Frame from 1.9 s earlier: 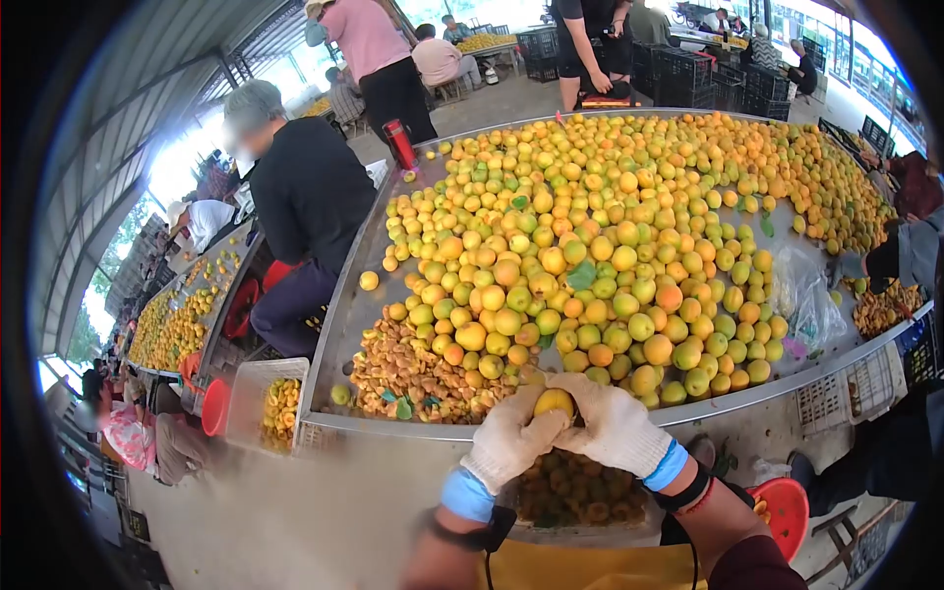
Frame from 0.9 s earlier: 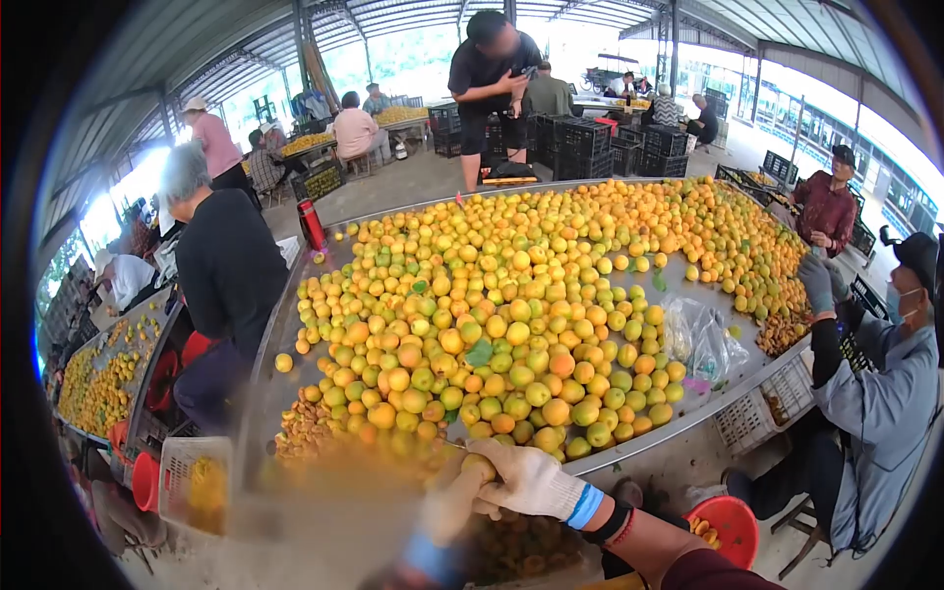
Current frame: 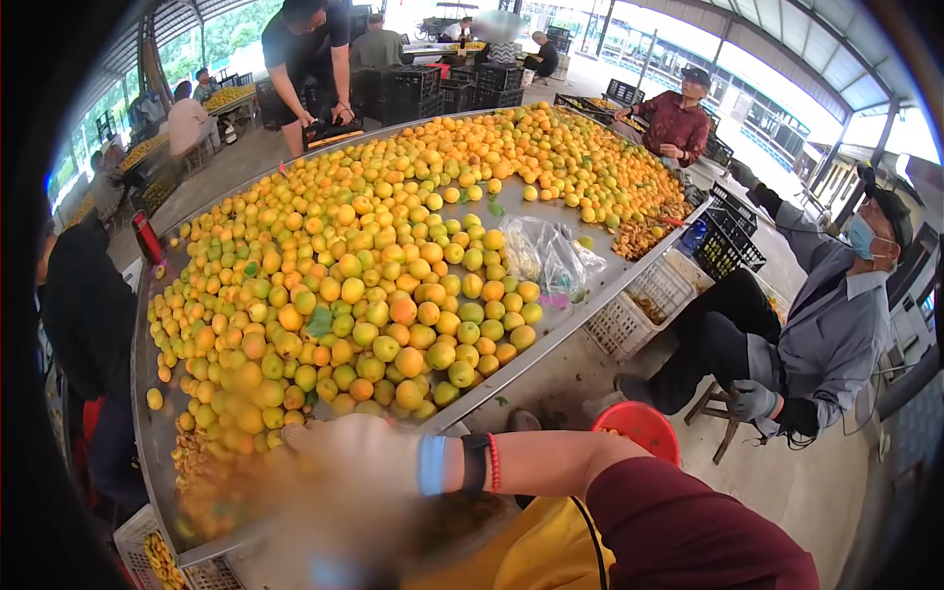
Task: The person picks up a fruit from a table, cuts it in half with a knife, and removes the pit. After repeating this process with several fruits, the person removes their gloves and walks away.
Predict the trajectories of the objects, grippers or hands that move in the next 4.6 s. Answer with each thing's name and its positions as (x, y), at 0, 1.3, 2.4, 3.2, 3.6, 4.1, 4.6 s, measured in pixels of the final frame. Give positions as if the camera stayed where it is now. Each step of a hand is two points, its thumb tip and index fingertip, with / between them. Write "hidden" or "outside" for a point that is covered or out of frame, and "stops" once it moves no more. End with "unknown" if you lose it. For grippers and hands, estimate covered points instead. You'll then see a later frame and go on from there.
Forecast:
yellow apricot: hidden (302, 447) (289, 457) (286, 472) (314, 464) (353, 460) (331, 461)
red-handled pitting knife: hidden hidden (336, 438) (316, 384) (345, 377) (356, 387) (350, 378)
left hand: (269, 455)/(296, 427) (274, 432)/(299, 425) (259, 446)/(287, 428) (247, 462)/(277, 439) (282, 448)/(307, 429) (316, 437)/(347, 436) (294, 443)/(329, 434)
right hand: (314, 478)/(312, 444) (307, 463)/(282, 437) (341, 417)/(330, 406) (338, 395)/(321, 382) (332, 359)/(310, 373) (340, 359)/(319, 387) (316, 417)/(317, 411)

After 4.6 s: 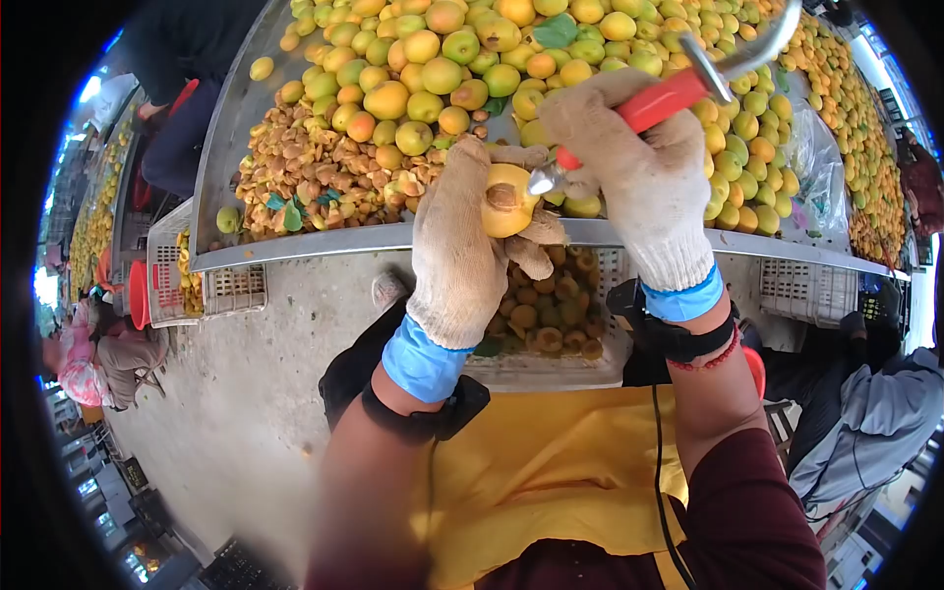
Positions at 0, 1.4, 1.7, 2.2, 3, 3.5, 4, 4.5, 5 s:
yellow apricot: (506, 201) (476, 201) (477, 202) (485, 221) (472, 188) (479, 192) (465, 187) (470, 186) (460, 182)
red-handled pitting knife: (667, 97) (669, 126) (669, 136) (634, 162) (656, 183) (620, 180) (690, 143) (682, 149) (612, 176)
left hand: (461, 141)/(527, 158) (441, 137)/(500, 163) (443, 143)/(492, 160) (462, 161)/(498, 183) (429, 136)/(467, 153) (453, 139)/(485, 165) (424, 127)/(496, 151) (422, 128)/(497, 143) (415, 139)/(461, 115)
right hand: (552, 116)/(552, 109) (587, 134)/(568, 91) (570, 149)/(559, 92) (543, 161)/(534, 129) (566, 165)/(550, 123) (536, 159)/(525, 147) (613, 104)/(580, 143) (592, 118)/(569, 116) (602, 133)/(577, 155)

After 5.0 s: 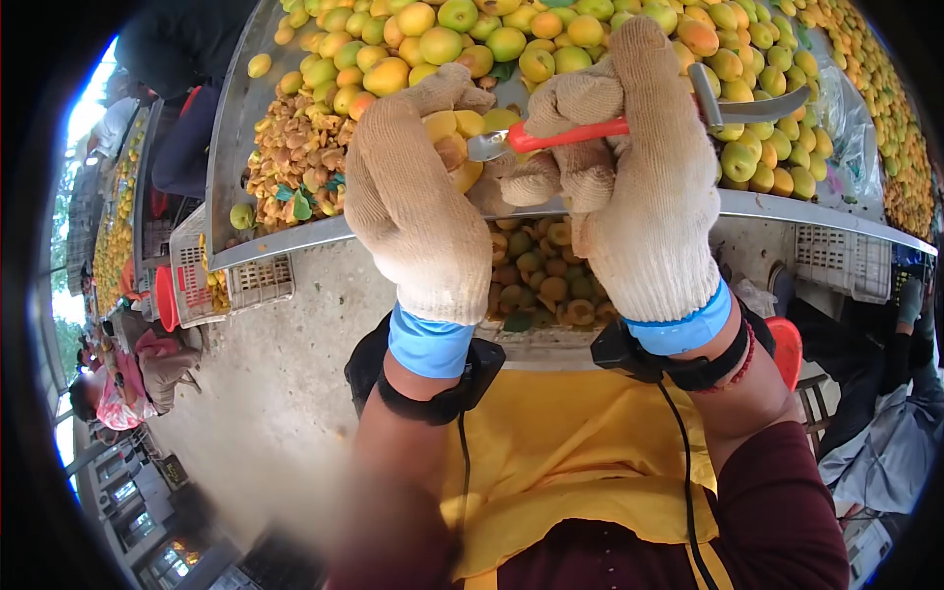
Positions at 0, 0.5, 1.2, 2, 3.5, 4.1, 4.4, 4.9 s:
yellow apricot: (453, 149) (468, 133) (477, 130) (484, 134) (470, 171) stops
red-handled pitting knife: (627, 125) (660, 147) (613, 107) (587, 130) (745, 68) (518, 114) (563, 115) (563, 115)
left hand: (394, 108)/(449, 76) (412, 102)/(466, 90) (414, 90)/(488, 76) (409, 97)/(494, 76) (395, 159)/(438, 141) (202, 343)/(265, 266) (238, 501)/(380, 407) (638, 12)/(713, 48)
right hand: (607, 72)/(583, 105) (586, 103)/(543, 142) (653, 37)/(614, 70) (605, 50)/(592, 108) (716, 56)/(699, 32) (683, 172)/(621, 184) (906, 348)/(776, 247) (655, 125)/(636, 69)

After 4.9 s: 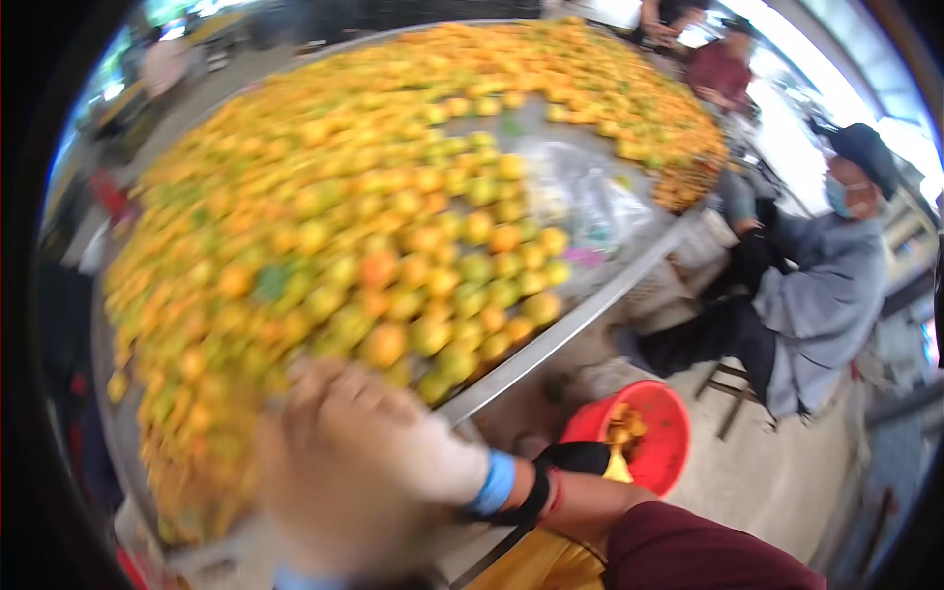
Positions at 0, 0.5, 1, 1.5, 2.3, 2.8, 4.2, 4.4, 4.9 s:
stained white knit glove: hidden hidden (380, 550) (388, 520) hidden hidden (288, 393) (282, 402) (282, 402)
left hand: (262, 415)/(332, 365) (311, 332)/(335, 300) (77, 237)/(206, 232) unknown
right hand: (349, 424)/(319, 383) (333, 307)/(306, 315) (187, 253)/(184, 307) unknown

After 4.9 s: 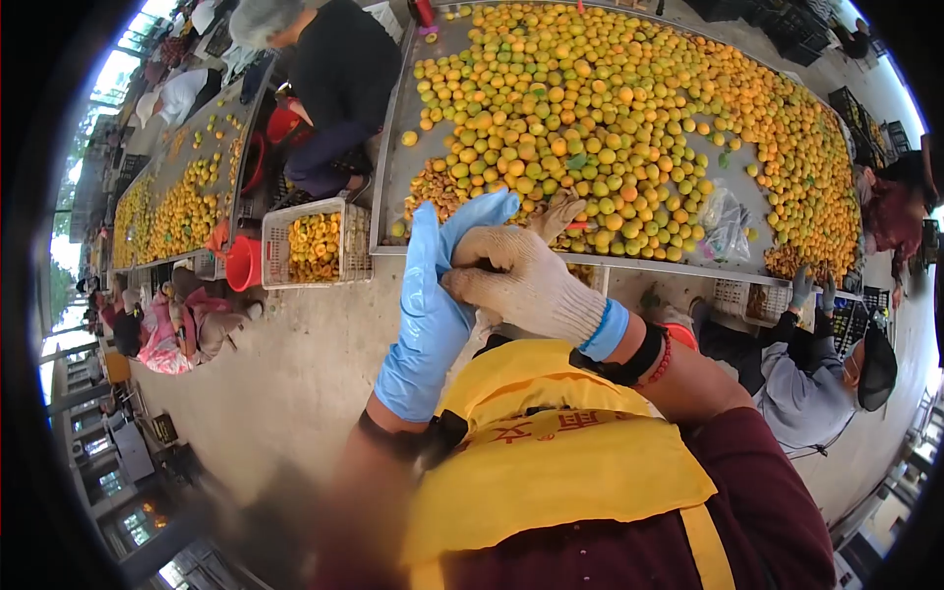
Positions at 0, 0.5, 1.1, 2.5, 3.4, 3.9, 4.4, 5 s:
stained white knit glove: hidden hidden hidden (677, 169) (663, 203) (651, 205) (619, 196) (661, 249)
left hand: (413, 211)/(496, 198) (455, 197)/(552, 223) (640, 306)/(719, 370) (706, 251)/(710, 230) (684, 246)/(683, 251) (663, 253)/(660, 253) (632, 189)/(621, 164) (636, 152)/(637, 179)
right hand: (453, 289)/(464, 285) (555, 312)/(546, 307) (586, 351)/(560, 298) (717, 127)/(680, 116) (666, 163)/(639, 161) (639, 190)/(616, 172) (617, 155)/(606, 142) (698, 174)/(616, 159)

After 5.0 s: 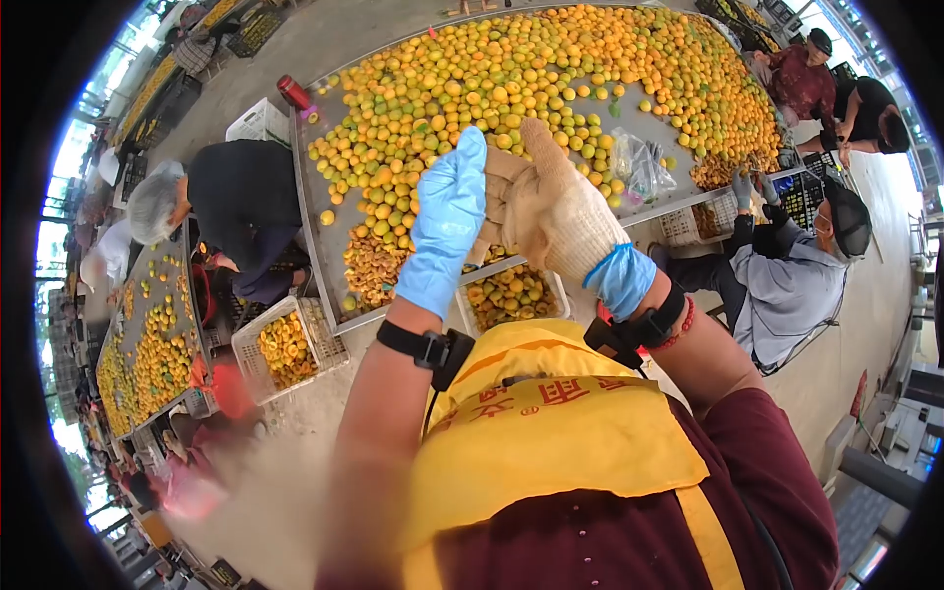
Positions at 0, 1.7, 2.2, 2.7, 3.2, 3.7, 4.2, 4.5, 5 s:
stained white knit glove: (549, 211) (527, 219) (439, 249) (487, 236) (479, 231) (479, 231) (479, 231) (479, 231) hidden
left hand: (478, 141)/(494, 163) (430, 122)/(443, 140) (435, 182)/(439, 200) (496, 194)/(489, 218) (486, 197)/(487, 216) (565, 239)/(576, 252) (653, 405)/(655, 393) (718, 430)/(715, 428) (779, 436)/(777, 435)
right hand: (525, 130)/(456, 156) (508, 229)/(478, 206) (629, 236)/(606, 238) (667, 270)/(650, 273) (692, 250)/(667, 253) (665, 255)/(633, 241) (717, 289)/(699, 262) (773, 345)/(768, 319) (811, 395)/(815, 379)

